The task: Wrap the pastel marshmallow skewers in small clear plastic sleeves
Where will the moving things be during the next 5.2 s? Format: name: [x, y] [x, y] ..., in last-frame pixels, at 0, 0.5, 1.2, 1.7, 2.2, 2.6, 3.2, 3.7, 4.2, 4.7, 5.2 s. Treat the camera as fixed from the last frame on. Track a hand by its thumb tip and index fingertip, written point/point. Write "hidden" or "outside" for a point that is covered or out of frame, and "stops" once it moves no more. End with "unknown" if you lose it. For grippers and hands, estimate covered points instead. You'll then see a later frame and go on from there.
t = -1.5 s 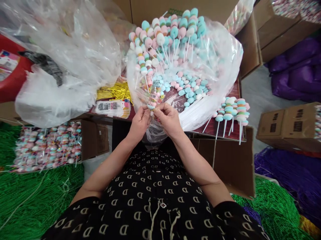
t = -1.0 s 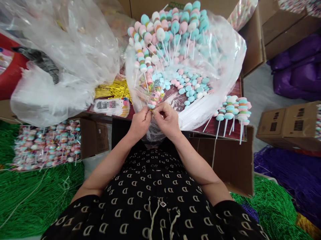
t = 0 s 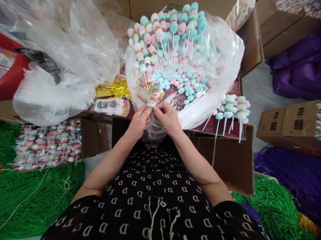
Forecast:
wrapped marshmallow skewer with gold tie: [154, 96] [156, 97] [154, 90] [160, 103] [152, 124] [154, 120] [227, 125] hidden hidden hidden hidden
clear printed plastic sleeve: [111, 105] [111, 105] [111, 105] [111, 105] [111, 105] [111, 105] [111, 105] [116, 106] [119, 107] [153, 104] [168, 111]
left hand: [153, 105]/[150, 114] [153, 105]/[152, 114] [156, 109]/[151, 115] [139, 96]/[148, 112] unknown
right hand: [153, 108]/[155, 111] [156, 110]/[151, 108] [155, 108]/[156, 110] [164, 95]/[167, 100] [164, 109]/[161, 112] [155, 122]/[156, 124] [222, 136]/[216, 142] [238, 155]/[246, 159] [241, 138]/[243, 134] [157, 110]/[159, 103] [175, 108]/[175, 118]

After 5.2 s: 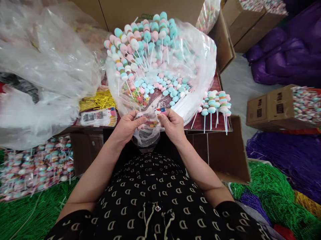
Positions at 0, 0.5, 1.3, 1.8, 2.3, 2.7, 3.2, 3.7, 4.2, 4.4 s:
clear printed plastic sleeve: [151, 117] [154, 122] [166, 122] [162, 120] [157, 118] [149, 120] [148, 119] [155, 123] [146, 115] [147, 115]
pastel marshmallow skewer: [223, 103] [223, 103] [223, 103] [223, 103] [223, 104] [231, 98] [175, 123] [172, 127] [187, 116] [192, 107]
left hand: [150, 119]/[141, 121] [150, 115]/[144, 125] [164, 120]/[155, 124] [161, 114]/[148, 124] [155, 110]/[143, 120] [142, 101]/[139, 120] [143, 101]/[140, 120] [151, 112]/[147, 122] [142, 107]/[137, 111] [148, 105]/[146, 102]
right hand: [158, 113]/[161, 121] [161, 114]/[163, 126] [179, 114]/[175, 123] unknown

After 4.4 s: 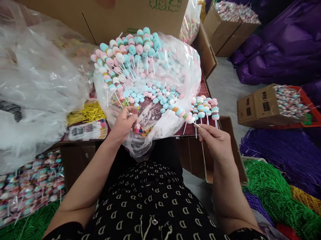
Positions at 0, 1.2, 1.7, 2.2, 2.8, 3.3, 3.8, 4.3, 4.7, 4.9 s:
clear printed plastic sleeve: [137, 125] [142, 126] [144, 132] [146, 135] [149, 134] [148, 136] [146, 132] [143, 127] [142, 130] [145, 131]
pastel marshmallow skewer: [182, 113] [166, 123] [162, 124] [162, 125] [159, 125] [156, 127] [149, 123] [158, 113] [148, 110] [145, 108]
left hand: [138, 115]/[136, 112] [148, 109]/[147, 110] [154, 118]/[155, 118] [153, 115]/[155, 119] [154, 119]/[153, 116] [153, 119]/[153, 117] [148, 115]/[147, 114] [134, 111]/[139, 107] [138, 117]/[139, 111] [143, 120]/[144, 114]
right hand: [198, 129]/[194, 126] [183, 135]/[178, 134] [181, 137]/[176, 135] [181, 137]/[175, 135] [176, 141]/[170, 138] [170, 141]/[163, 139] [160, 138]/[154, 139] [162, 132]/[159, 135] [149, 134]/[146, 131] [150, 127]/[149, 125]

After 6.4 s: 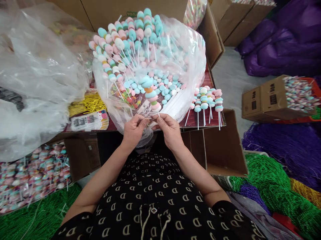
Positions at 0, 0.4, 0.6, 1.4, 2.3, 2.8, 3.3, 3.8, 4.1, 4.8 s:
clear printed plastic sleeve: [149, 119] [147, 119] [154, 116] [152, 118] [149, 118] [147, 119] [141, 120] [142, 116] [143, 118] [149, 121]
pastel marshmallow skewer: [151, 95] [174, 86] [175, 88] [162, 95] [178, 92] [152, 104] [169, 107] [162, 121] [168, 117] [162, 97]
left hand: [149, 118]/[145, 123] [142, 113]/[140, 120] [145, 118]/[144, 119] [145, 114]/[142, 118] [136, 109]/[134, 121] [141, 110]/[136, 119] [128, 100]/[128, 119] [131, 101]/[129, 118] [131, 103]/[129, 117] [139, 107]/[135, 119]
right hand: [157, 117]/[153, 118] [168, 112]/[165, 113] [172, 108]/[166, 111] [156, 118]/[156, 120] [166, 116]/[160, 116] [154, 123]/[150, 121] [175, 127]/[164, 126] [172, 135]/[165, 137] [177, 133]/[170, 133] [165, 118]/[159, 117]

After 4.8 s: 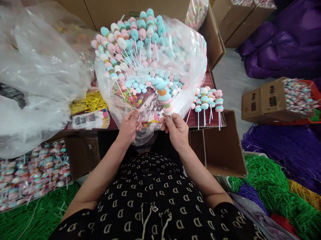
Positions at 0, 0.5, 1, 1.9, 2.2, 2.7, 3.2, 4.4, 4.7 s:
clear printed plastic sleeve: [150, 120] [150, 118] [152, 119] [151, 118] [146, 119] stops
pastel marshmallow skewer: [164, 96] [166, 97] [171, 94] [154, 94] [173, 102] [167, 120] [168, 122] [161, 122] [160, 123]
left hand: [141, 106]/[136, 118] [141, 108]/[137, 118] [143, 113]/[139, 121] [144, 110]/[141, 120] [134, 102]/[133, 119] [137, 102]/[134, 119] [140, 103]/[134, 115] [144, 108]/[138, 112] [143, 111]/[135, 110]
right hand: [166, 117]/[160, 117] [166, 118]/[160, 116] [165, 116]/[160, 114] [161, 115]/[154, 111] [176, 122]/[171, 121] [179, 131]/[172, 130] [182, 131]/[177, 131] [175, 130]/[172, 131] [175, 130]/[172, 134]

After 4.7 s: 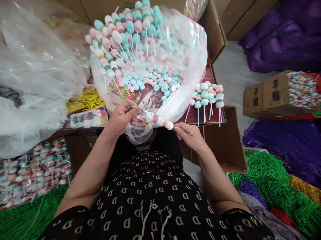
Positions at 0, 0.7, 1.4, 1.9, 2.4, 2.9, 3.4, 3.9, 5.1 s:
clear printed plastic sleeve: [142, 115] [141, 115] [126, 88] [123, 89] [123, 89] [129, 88] [125, 96] [127, 96] [129, 104]
pastel marshmallow skewer: [159, 121] [157, 123] [146, 112] [145, 110] [143, 110] [145, 110] [142, 114] [145, 115] [139, 116]
left hand: [141, 108]/[133, 108] [141, 109]/[134, 109] [129, 86]/[138, 77] [142, 94]/[144, 96] [132, 91]/[142, 92] [140, 102]/[145, 99] [135, 98]/[139, 99] [140, 98]/[142, 105] [139, 105]/[142, 106]
right hand: [174, 127]/[171, 131] [171, 129]/[169, 137] [159, 127]/[153, 132] [154, 125]/[149, 127] [152, 125]/[148, 125] [153, 124]/[149, 125] [153, 124]/[148, 131] [154, 126]/[154, 127] [150, 127]/[147, 133]

